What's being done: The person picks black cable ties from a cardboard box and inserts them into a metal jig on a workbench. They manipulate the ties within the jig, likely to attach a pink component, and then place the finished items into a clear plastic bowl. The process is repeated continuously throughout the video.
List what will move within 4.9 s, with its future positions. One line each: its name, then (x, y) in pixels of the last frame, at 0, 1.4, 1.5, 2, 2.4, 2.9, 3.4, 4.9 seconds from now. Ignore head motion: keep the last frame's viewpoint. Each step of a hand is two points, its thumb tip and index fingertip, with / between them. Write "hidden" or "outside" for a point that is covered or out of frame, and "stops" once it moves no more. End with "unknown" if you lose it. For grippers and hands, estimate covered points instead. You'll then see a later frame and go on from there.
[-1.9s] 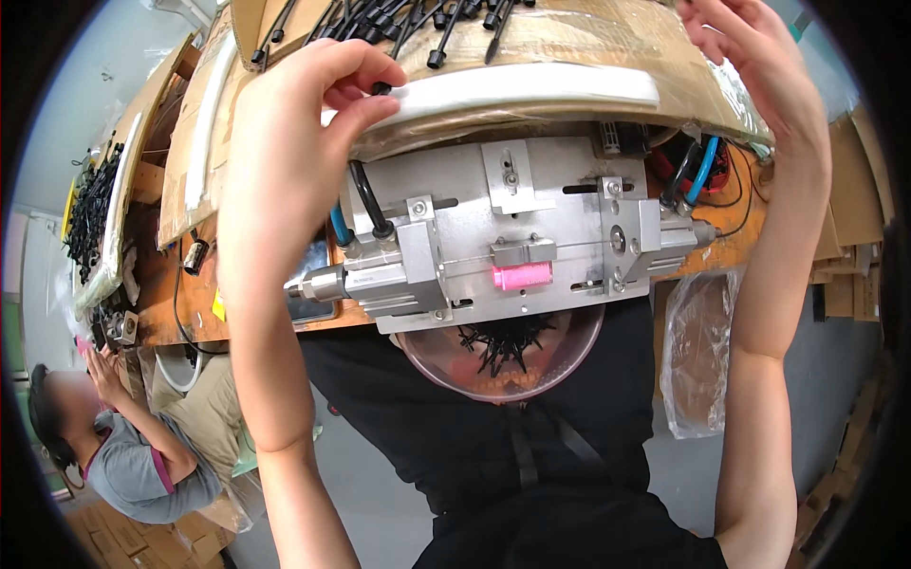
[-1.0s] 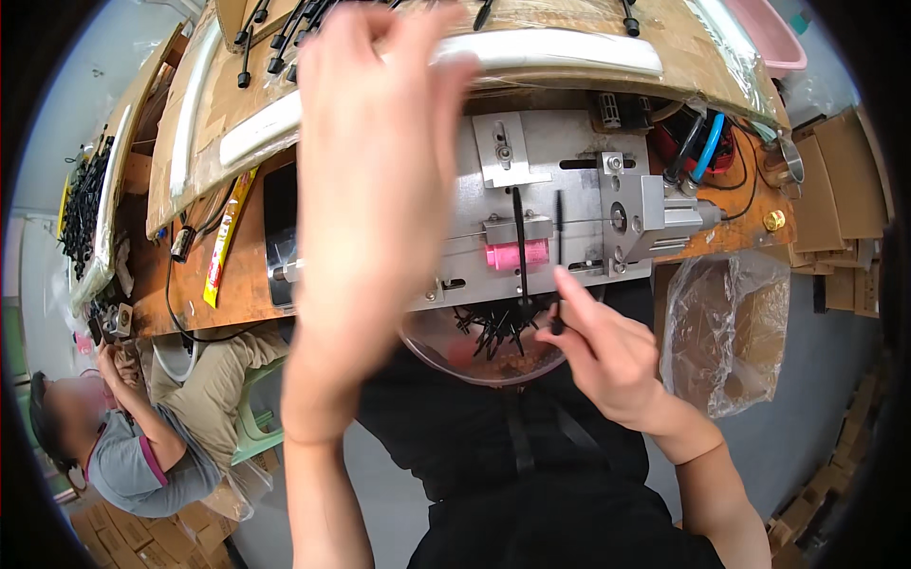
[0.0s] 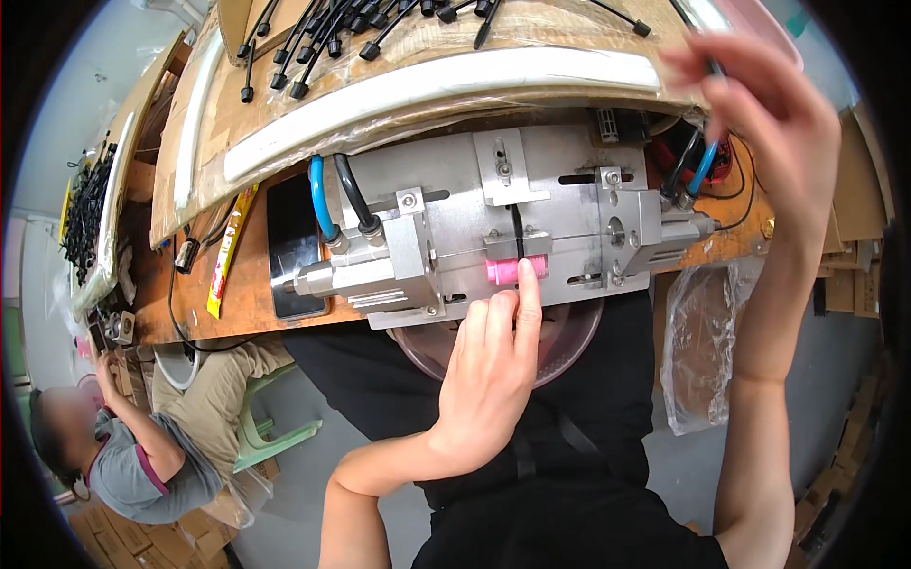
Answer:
black cable tie: (689, 26) (538, 259) (538, 259) hidden hidden hidden hidden hidden
black cable tie: hidden (463, 28) (449, 97) (525, 239) hidden hidden hidden hidden
black cable tie: hidden hidden (728, 26) (764, 132) (525, 262) (535, 289) hidden hidden
left hand: (519, 333)/(531, 262) (420, 83)/(444, 24) (444, 249)/(449, 150) (516, 330)/(531, 265) (376, 46)/(384, 36) (490, 336)/(509, 259) (498, 310)/(530, 224) (461, 104)/(510, 51)
right hand: (706, 94)/(688, 58) (701, 4)/outside (730, 26)/(710, 9) (744, 225)/(753, 196) (528, 334)/(533, 273) outside (651, 279)/(663, 228) (573, 337)/(578, 279)

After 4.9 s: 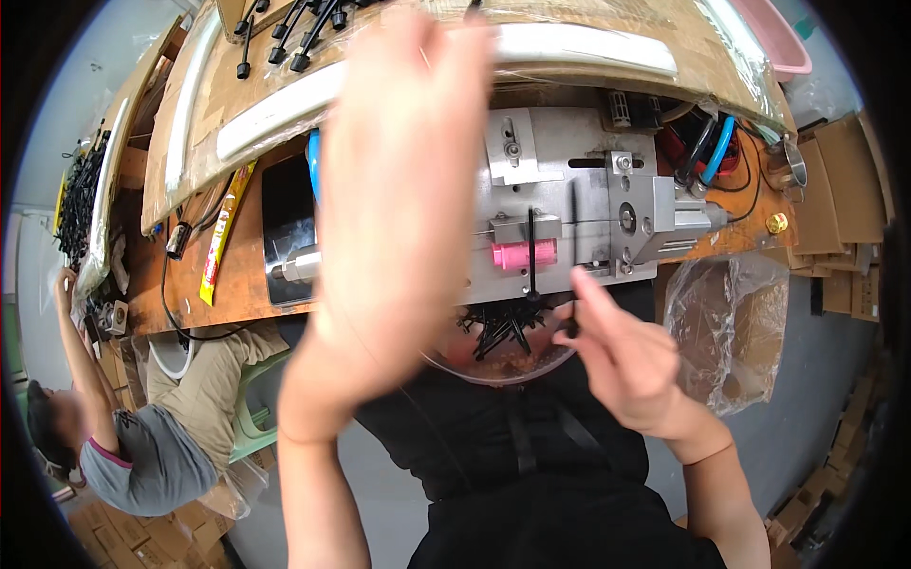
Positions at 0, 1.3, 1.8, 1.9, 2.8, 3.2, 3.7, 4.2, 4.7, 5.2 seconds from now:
black cable tie: (575, 249) (520, 262) hidden hidden hidden hidden hidden hidden hidden hidden
black cable tie: hidden hidden hidden hidden (422, 105) (514, 226) hidden hidden hidden hidden
black cable tie: hidden hidden hidden hidden hidden (727, 11) (531, 259) (491, 267) (491, 267) hidden
black cable tie: hidden hidden hidden hidden hidden hidden hidden hidden (354, 15) (519, 236)
left hand: (443, 89)/(495, 32) outside (506, 329)/(517, 259) (508, 327)/(527, 254) (453, 272)/(454, 157) (509, 322)/(521, 245) outside (276, 1)/outside (330, 72)/(355, 1) (520, 335)/(522, 264)
right hand: (568, 328)/(573, 271) outside unknown

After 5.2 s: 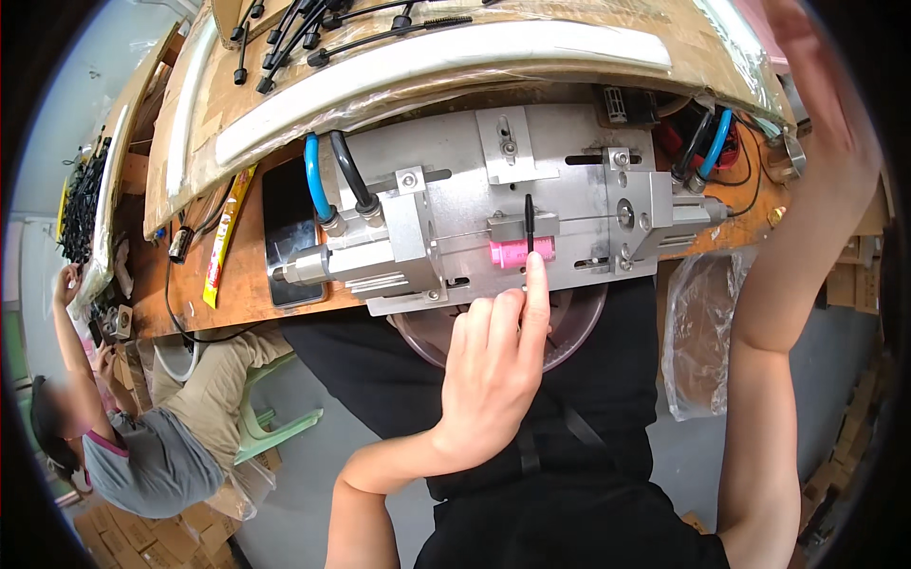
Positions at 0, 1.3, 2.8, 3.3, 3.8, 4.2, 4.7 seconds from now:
black cable tie: hidden hidden (411, 10) (411, 10) (416, 4) (510, 229) (527, 223)
black cable tie: hidden hidden hidden outside outside (576, 45) (627, 256)
left hand: (528, 329)/(533, 258) (508, 325)/(526, 259) (530, 323)/(533, 252) (536, 311)/(540, 223) (391, 65)/(404, 36) (498, 329)/(508, 257) (519, 327)/(524, 250)

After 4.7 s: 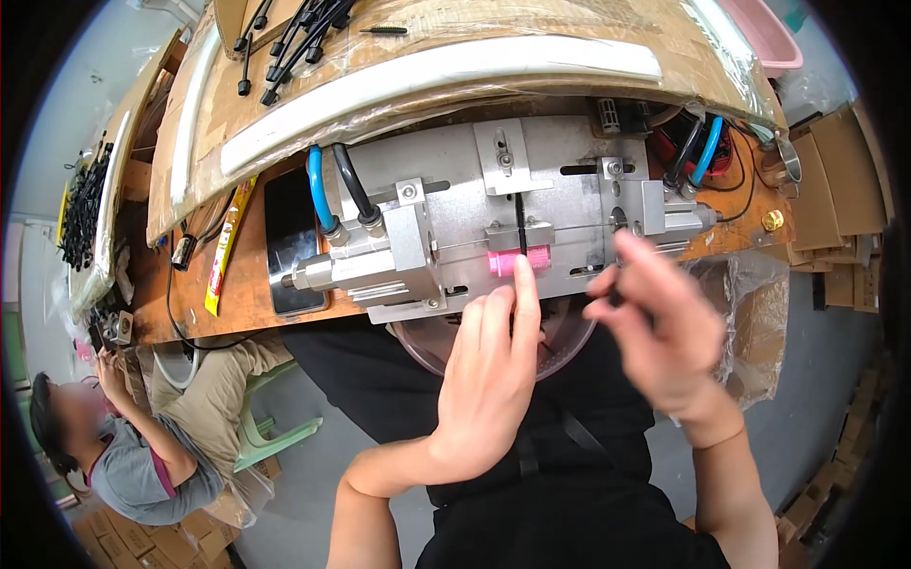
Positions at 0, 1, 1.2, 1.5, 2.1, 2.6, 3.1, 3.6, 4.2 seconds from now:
black cable tie: (246, 64) (418, 108) (468, 130) (545, 171) (580, 216) (584, 242) (583, 325) (514, 224) (533, 229)
small black plastic fragment: (384, 30) (504, 56) (538, 69) (596, 96) (647, 173) (620, 212) hidden hidden hidden
left hand: (515, 334)/(519, 259) (243, 92)/(247, 75) (306, 154)/(297, 69) (480, 275)/(546, 191) (499, 303)/(575, 246) (509, 336)/(571, 279) (518, 412)/(570, 349) (505, 322)/(523, 254) (518, 327)/(533, 252)
right hand: (592, 299)/(607, 237) (398, 10)/outside outside (605, 58)/(583, 80) (637, 148)/(635, 157) (617, 190)/(622, 193) (612, 296)/(617, 281) outside outside

